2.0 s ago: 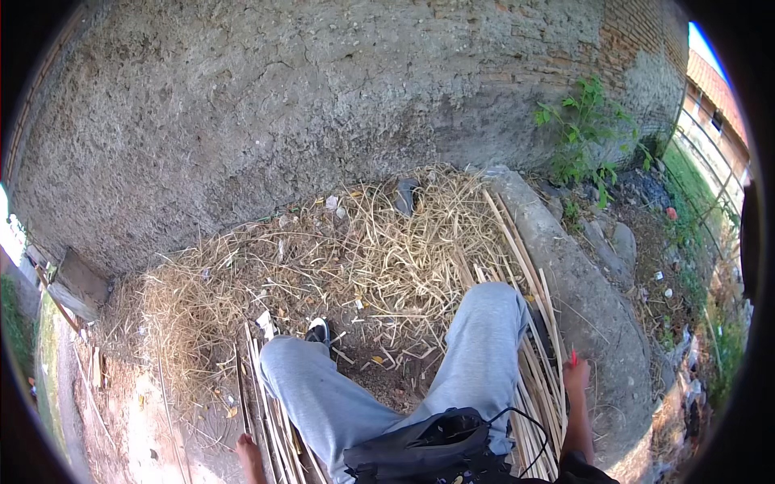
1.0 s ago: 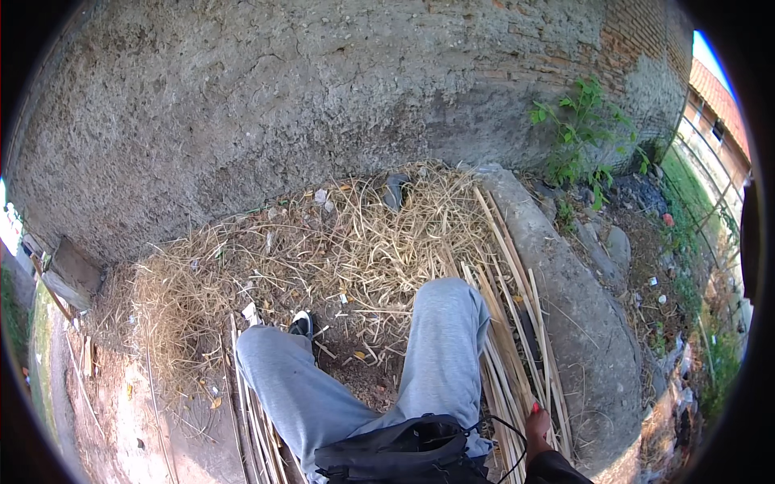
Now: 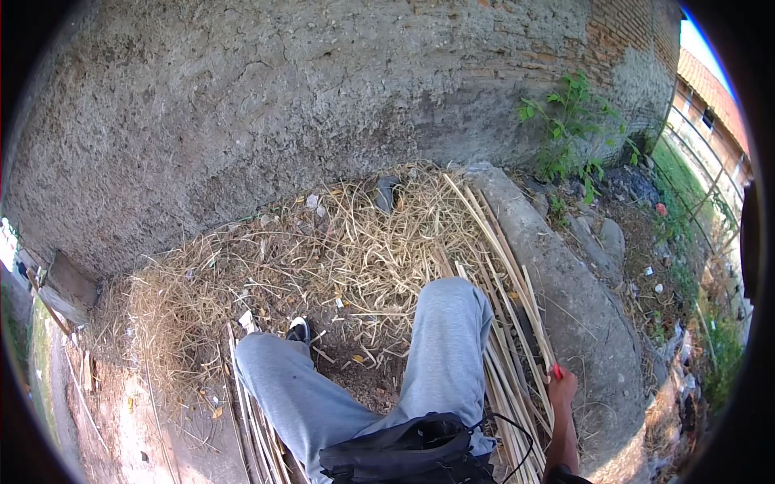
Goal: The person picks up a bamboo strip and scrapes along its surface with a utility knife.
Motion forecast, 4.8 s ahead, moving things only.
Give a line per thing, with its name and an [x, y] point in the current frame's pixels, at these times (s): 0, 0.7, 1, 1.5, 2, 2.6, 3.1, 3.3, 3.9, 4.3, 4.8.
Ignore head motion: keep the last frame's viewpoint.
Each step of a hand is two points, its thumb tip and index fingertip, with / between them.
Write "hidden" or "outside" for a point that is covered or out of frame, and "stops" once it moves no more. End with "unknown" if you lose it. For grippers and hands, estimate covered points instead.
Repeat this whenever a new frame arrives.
red utility knife: [556, 371] [569, 357] [570, 355] [566, 282] [509, 214] [462, 198] [413, 199] [413, 210] [415, 216] [407, 220] [408, 216]
long bamboo strip: [523, 286] [525, 260] [506, 266] [470, 226] [434, 190] [366, 182] [338, 208] [323, 221] [337, 227] [338, 226] [376, 217]
left hand: [317, 450]/[313, 449] [318, 447]/[312, 446] [314, 447]/[307, 447] [212, 345]/[209, 327] [341, 470]/[349, 462] [276, 279]/[270, 231] [284, 216]/[274, 200] [286, 221]/[287, 213] [284, 231]/[290, 231] [296, 229]/[295, 229] [303, 232]/[288, 210]
right hand: [553, 369]/[555, 372] [564, 352]/[568, 353] [566, 357]/[571, 345] [556, 281]/[567, 270] [497, 221]/[508, 207] [446, 205]/[455, 191] [400, 204]/[408, 194] [400, 217]/[405, 206] [409, 216]/[404, 202] [402, 222]/[397, 207] [412, 216]/[406, 200]

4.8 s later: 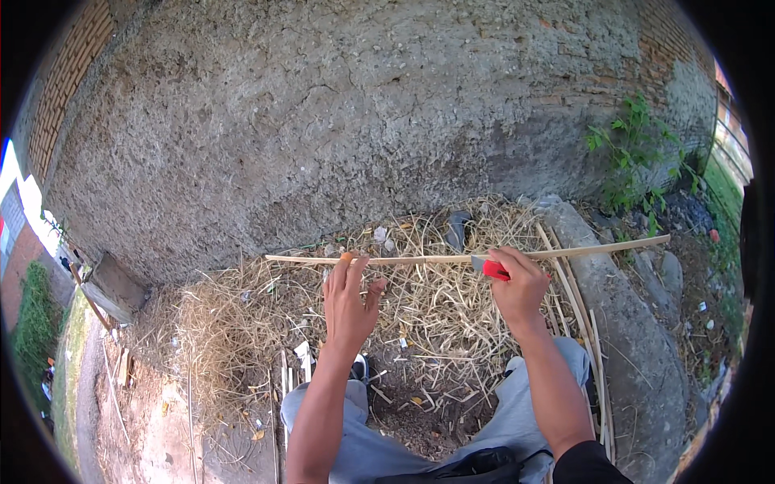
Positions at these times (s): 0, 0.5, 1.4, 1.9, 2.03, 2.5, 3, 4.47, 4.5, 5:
red utility knife: [494, 270] [487, 281] [489, 285] [478, 283] [482, 285] [507, 273] [490, 272] [480, 285] [480, 285] [497, 281]
long bamboo strip: [451, 259] [438, 276] [442, 276] [426, 279] [426, 277] [406, 275] [407, 280] [424, 303] [426, 302] [442, 300]
left hand: [381, 282]/[365, 258] [407, 289]/[397, 275] [398, 290]/[395, 280] [388, 296]/[385, 288] [384, 295]/[380, 286] [377, 290]/[370, 283] [382, 291]/[377, 283] [420, 312]/[410, 298] [420, 311]/[409, 297] [430, 317]/[438, 325]
right hand: [498, 269]/[494, 252] [488, 272]/[481, 260] [479, 271]/[479, 264] [475, 276]/[468, 265] [471, 271]/[471, 262] [480, 262]/[482, 268] [468, 260]/[464, 265] [457, 271]/[454, 283] [458, 271]/[454, 283] [474, 277]/[481, 278]

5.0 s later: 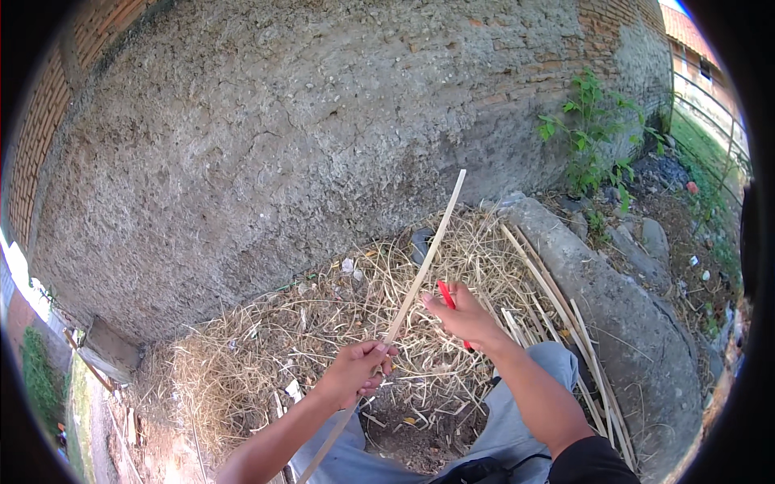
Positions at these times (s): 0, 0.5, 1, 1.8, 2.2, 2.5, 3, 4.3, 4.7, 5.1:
red utility knife: [449, 300] [428, 312] [424, 339] [421, 349] [420, 350] [421, 348] [423, 333] [433, 344] [433, 339] [436, 333]
long bamboo strip: [395, 329] [400, 340] [399, 353] [403, 358] [401, 358] [401, 358] [401, 356] [404, 367] stops
left hand: [385, 347]/[395, 354] [391, 362]/[404, 368] [393, 373]/[404, 377] [396, 377]/[407, 383] [394, 374]/[407, 380] [394, 375]/[406, 383] [394, 378]/[405, 388] [387, 408]/[395, 419] stops
right hand: [423, 301]/[434, 300] [430, 318]/[429, 303] [425, 345]/[430, 339] [421, 356]/[428, 351] [420, 357]/[427, 352] [422, 355]/[429, 350] [423, 340]/[432, 336] [433, 350]/[443, 345] [432, 346]/[441, 341] [434, 338]/[444, 336]

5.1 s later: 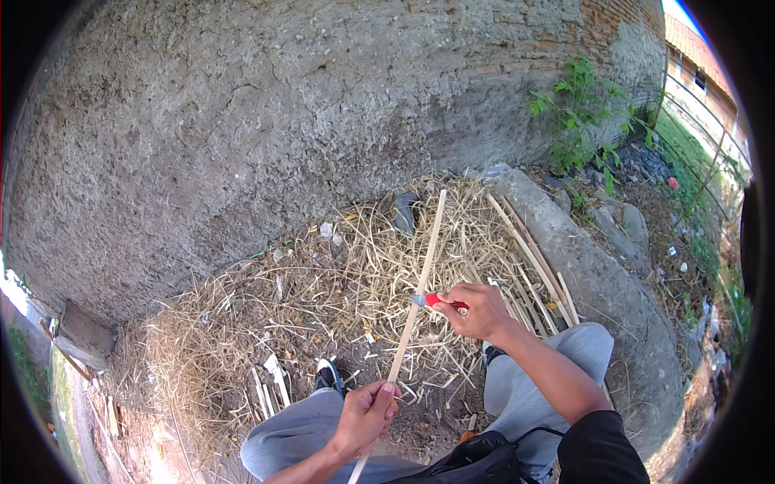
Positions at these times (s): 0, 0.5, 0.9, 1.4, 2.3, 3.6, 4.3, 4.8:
red utility knife: [438, 300] [483, 264] [505, 280] [464, 288] [420, 299] [469, 234] [435, 307] [422, 313]
long bamboo strip: [404, 339] [420, 366] [390, 362] [373, 333] [388, 318] [421, 341] [393, 330] [394, 335]
left hand: [390, 386]/[399, 398] [392, 416]/[399, 428] [372, 403]/[381, 414] [371, 350]/[382, 356] [388, 340]/[400, 343] [398, 397]/[400, 407] [376, 378]/[388, 388] [381, 385]/[390, 397]
right hand: [437, 306]/[447, 304] [486, 270]/[492, 271] [503, 273]/[514, 280] [453, 293]/[465, 290] [415, 304]/[425, 301] [468, 241]/[475, 244] [429, 315]/[438, 310] [422, 320]/[433, 316]

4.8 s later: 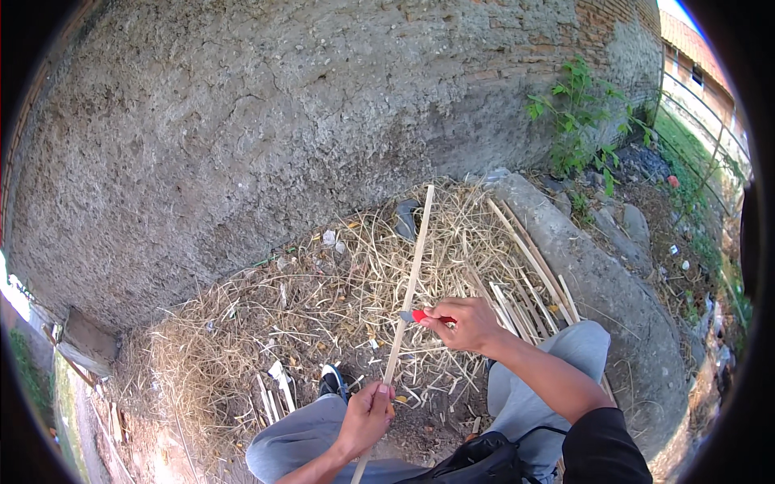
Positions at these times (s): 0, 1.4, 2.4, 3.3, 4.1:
red utility knife: [425, 317] [465, 284] [491, 239] [437, 271] [434, 302]
long bamboo strip: [397, 339] [397, 341] [414, 357] [424, 331] [409, 339]
left hand: [385, 387]/[394, 400] [381, 383]/[389, 392] [386, 413]/[387, 424] [414, 348]/[422, 349] [403, 358]/[418, 367]
right hand: [424, 324]/[435, 319] [460, 296]/[464, 279] [492, 246]/[491, 245] [441, 275]/[432, 286] [435, 309]/[437, 297]

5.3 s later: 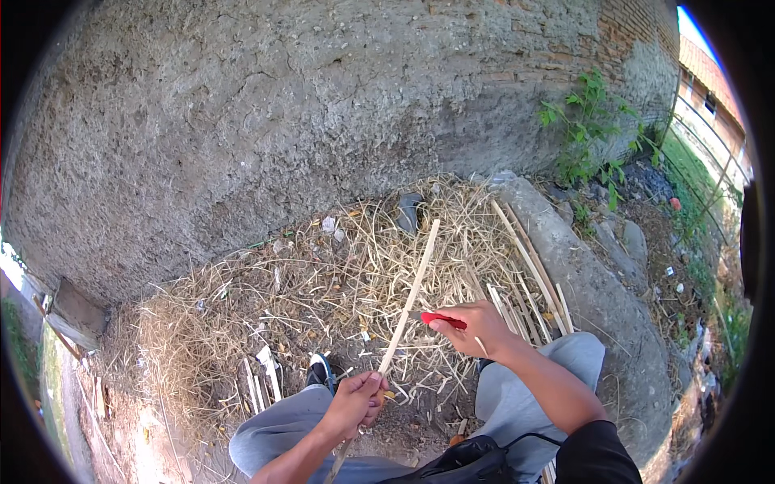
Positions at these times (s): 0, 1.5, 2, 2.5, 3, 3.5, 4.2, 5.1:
red utility knife: [438, 318] [420, 323] [415, 321] [435, 296] [457, 275] [439, 287] [419, 325] [442, 282]
long bamboo strip: [390, 351] [382, 356] [389, 356] [394, 365] [389, 384] [382, 360] [387, 357] [385, 364]
left hand: [376, 375]/[385, 389] [377, 371]/[379, 377] [385, 371]/[387, 375] [388, 388]/[386, 395] [382, 397]/[382, 402] [377, 371]/[381, 383] [383, 372]/[385, 382] [376, 383]/[379, 396]
right hand: [434, 324]/[438, 312] [418, 325]/[422, 320] [413, 330]/[422, 318] [433, 301]/[441, 293] [456, 281]/[461, 282] [438, 290]/[440, 289] [418, 330]/[423, 321] [448, 286]/[446, 289]

